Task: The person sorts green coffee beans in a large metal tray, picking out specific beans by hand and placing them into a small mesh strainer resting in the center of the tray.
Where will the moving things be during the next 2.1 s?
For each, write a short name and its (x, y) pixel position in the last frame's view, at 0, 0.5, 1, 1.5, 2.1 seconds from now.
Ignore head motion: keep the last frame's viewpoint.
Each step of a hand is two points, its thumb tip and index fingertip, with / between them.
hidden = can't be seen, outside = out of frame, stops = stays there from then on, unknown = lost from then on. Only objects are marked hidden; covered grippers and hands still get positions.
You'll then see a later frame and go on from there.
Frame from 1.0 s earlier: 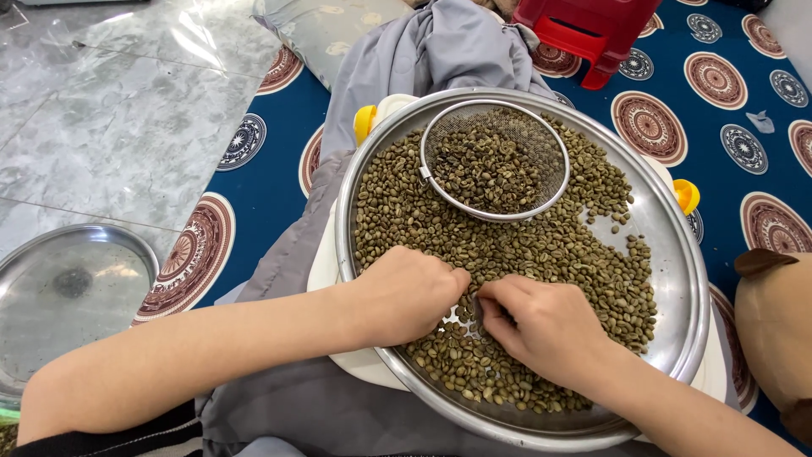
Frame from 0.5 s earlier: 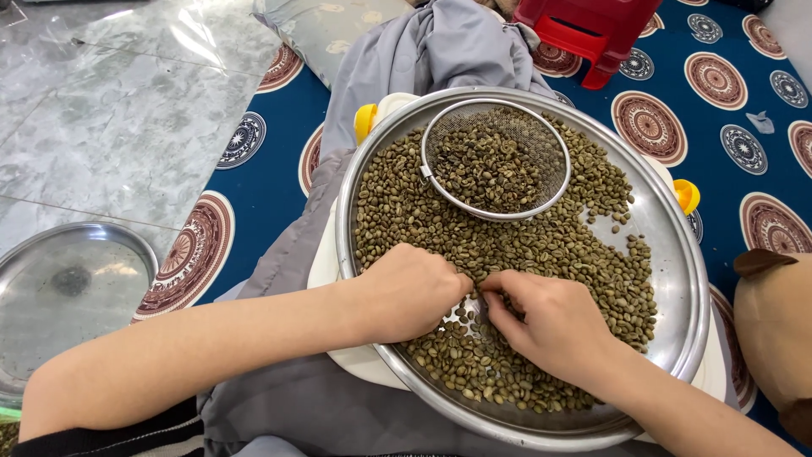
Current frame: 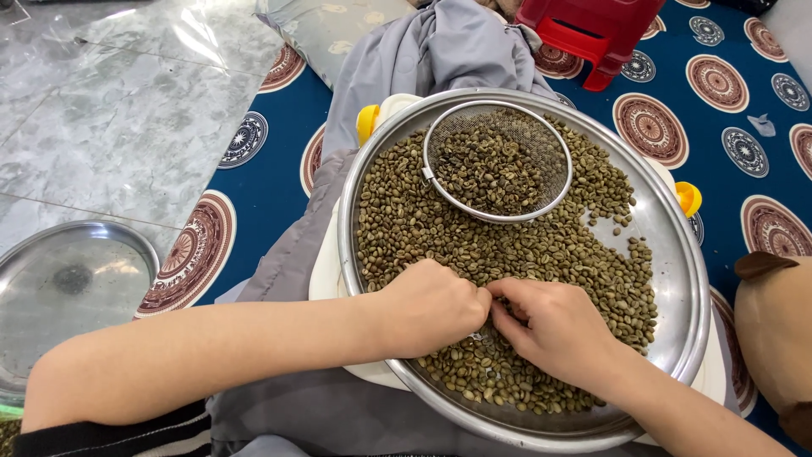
left hand: (469, 303)/(464, 310) (476, 304)/(471, 299) (443, 248)/(453, 254) (455, 291)/(452, 306) (456, 276)/(459, 282)
right hand: (496, 308)/(489, 302) (501, 305)/(491, 298) (479, 296)/(470, 290) (485, 295)/(475, 290) (490, 291)/(469, 292)

